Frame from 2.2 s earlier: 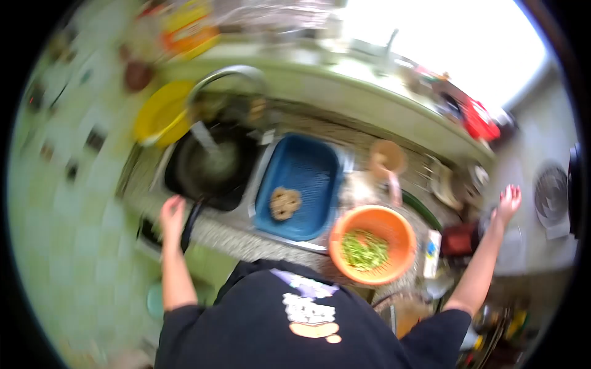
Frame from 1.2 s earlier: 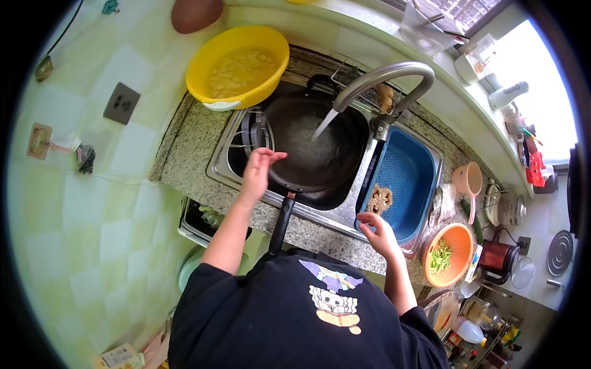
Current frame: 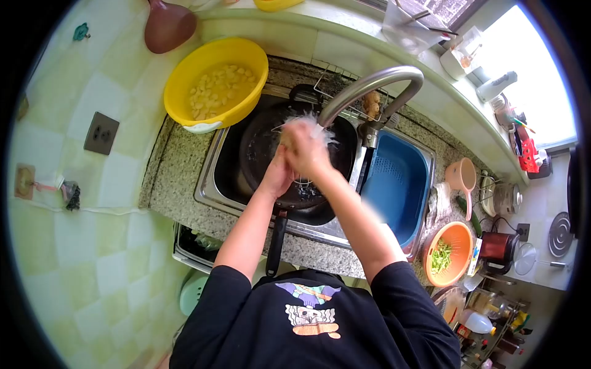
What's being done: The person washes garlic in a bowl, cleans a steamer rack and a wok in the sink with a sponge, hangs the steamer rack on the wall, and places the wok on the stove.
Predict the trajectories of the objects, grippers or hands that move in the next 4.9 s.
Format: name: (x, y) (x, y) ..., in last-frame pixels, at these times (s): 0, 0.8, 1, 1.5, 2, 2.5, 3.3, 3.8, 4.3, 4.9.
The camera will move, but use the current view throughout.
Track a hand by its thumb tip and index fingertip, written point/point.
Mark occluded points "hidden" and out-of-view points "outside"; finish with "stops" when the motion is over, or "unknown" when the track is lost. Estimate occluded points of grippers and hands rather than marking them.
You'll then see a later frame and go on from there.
round wire steamer rack: (303, 152) (293, 134) (286, 138) (299, 152) (297, 145) (303, 135) (461, 198) (563, 243) (564, 235) (562, 232)
tan loofah sponge: (351, 191) (280, 170) (305, 168) (293, 159) (314, 157) (374, 210) (371, 216) stops
left hand: (276, 143)/(295, 134) (263, 135)/(276, 119) (273, 145)/(269, 125) (273, 149)/(281, 134) (278, 143)/(281, 127) (325, 136)/(325, 141) (358, 233)/(370, 215) (340, 222)/(341, 213) (371, 239)/(368, 228) (335, 228)/(337, 220)
right hand: (294, 146)/(291, 126) (290, 180)/(275, 158) (313, 175)/(303, 154) (298, 168)/(291, 146) (320, 151)/(316, 134) (371, 208)/(381, 198) (427, 195)/(417, 183) unknown

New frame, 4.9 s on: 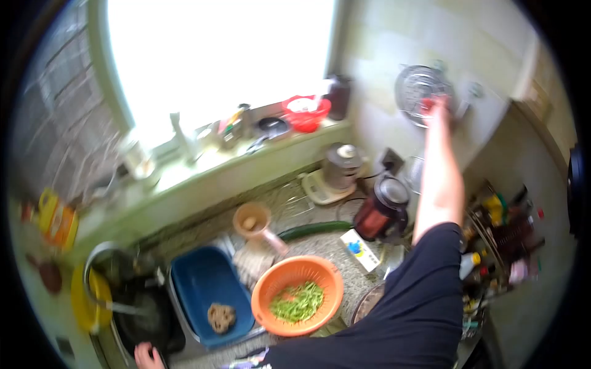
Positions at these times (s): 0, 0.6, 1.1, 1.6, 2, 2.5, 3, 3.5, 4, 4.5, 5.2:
black wok: (143, 319) (143, 319) (144, 316) (142, 318) (142, 318) (134, 320) (126, 319) (129, 320) (145, 316) (148, 312) (149, 311)
tan loofah sponge: (221, 317) (221, 317) (216, 318) (186, 339) (176, 367) outside outside outside (150, 337) (144, 314) (161, 331)
left hand: (153, 352)/(148, 347) outside outside outside outside outside outside outside outside (159, 368)/outside outside
right hand: (440, 96)/(431, 95) (214, 342)/(204, 330) (216, 328)/(207, 317) (180, 350)/(175, 336) (167, 368)/(165, 358) outside/(161, 363) outside/(155, 362) outside/(154, 362) (146, 346)/(136, 328) (141, 318)/(138, 315) (151, 332)/(149, 327)

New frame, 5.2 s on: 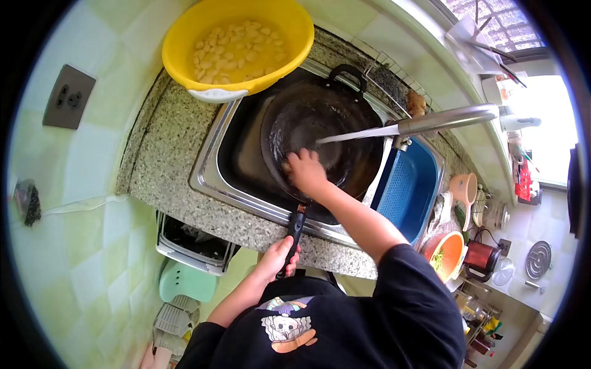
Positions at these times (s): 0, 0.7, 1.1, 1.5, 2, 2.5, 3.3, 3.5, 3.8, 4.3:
black wok: (321, 141) (320, 142) (320, 144) (320, 142) (320, 141) (332, 147) stops
tan loofah sponge: (291, 166) (274, 168) (346, 115) (315, 166) (318, 164) (384, 216) stops
left hand: (289, 237)/(298, 250) (290, 236)/(296, 251) (287, 235)/(295, 250) (288, 235)/(296, 250) (296, 238)/(290, 250) (344, 143)/(350, 146) (346, 126)/(345, 127) (332, 126)/(331, 129) (318, 156)/(309, 150) (388, 277)/(388, 267)
right hand: (296, 165)/(298, 156) (277, 163)/(281, 160) (341, 121)/(344, 116) (317, 163)/(316, 156) (332, 166)/(332, 154) (396, 201)/(406, 187) (391, 214)/(382, 195) (395, 263)/(397, 256) (381, 338)/(381, 333) (365, 359)/(364, 354)

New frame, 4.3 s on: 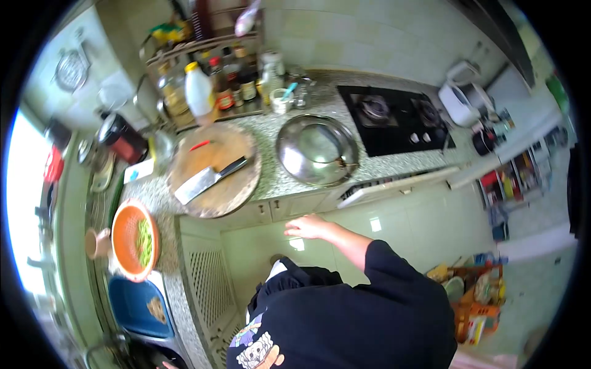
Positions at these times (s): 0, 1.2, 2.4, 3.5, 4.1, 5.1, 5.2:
black wok: (143, 357) (143, 357) (143, 357) outside outside outside outside
left hand: (163, 364)/(160, 368) (354, 266)/(344, 267) outside outside stops
right hand: (289, 234)/(291, 226) (439, 142)/(439, 147) (188, 366)/(176, 362) outside outside outside outside

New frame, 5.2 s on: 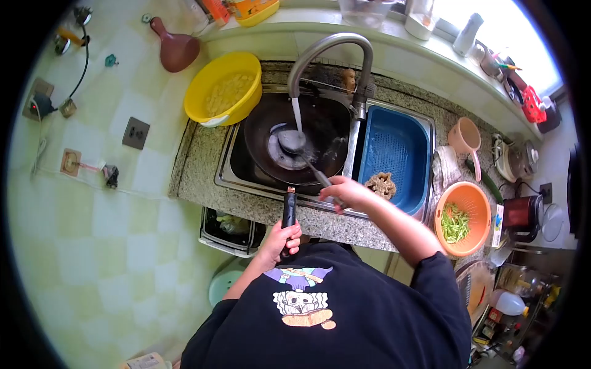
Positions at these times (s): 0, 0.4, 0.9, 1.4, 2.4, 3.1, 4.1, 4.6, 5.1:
black wok: (297, 138) (298, 136) (298, 137) (297, 134) (224, 115) (330, 164) outside outside outside
metal spatula: (309, 164) (328, 158) (312, 153) (306, 149) (229, 170) (222, 250) outside outside outside
left hand: (298, 226)/(295, 226) (291, 218)/(292, 217) (289, 219)/(289, 218) (293, 220)/(290, 220) (246, 265)/(237, 251) (203, 263)/(192, 242) outside outside outside
right hand: (320, 194)/(323, 194) (364, 165)/(370, 167) (356, 151)/(355, 147) (332, 172)/(335, 173) (233, 245)/(221, 235) (201, 267)/(194, 249) outside outside outside

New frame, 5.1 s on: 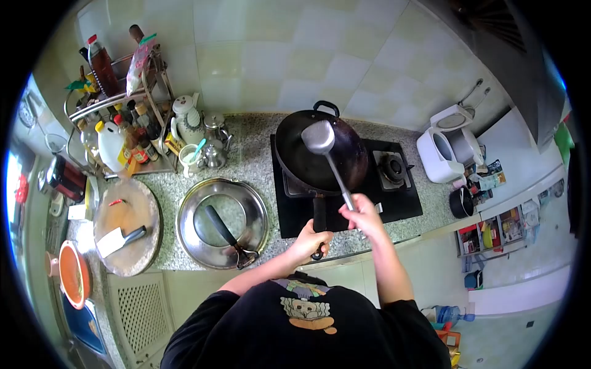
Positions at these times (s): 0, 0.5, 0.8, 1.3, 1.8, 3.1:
metal spatula: (332, 166) (338, 160) (341, 169) (338, 182) hidden hidden
steel and glass wok lid: (222, 224) (222, 224) (222, 224) (218, 226) (116, 335) hidden
left hand: (333, 235)/(326, 229) (331, 227)/(330, 231) (302, 270)/(305, 266) (246, 340)/(249, 334) outside unknown
right hand: (343, 211)/(345, 199) (361, 190)/(353, 177) (354, 195)/(350, 176) (211, 213)/(214, 206) (132, 358)/(116, 342) outside

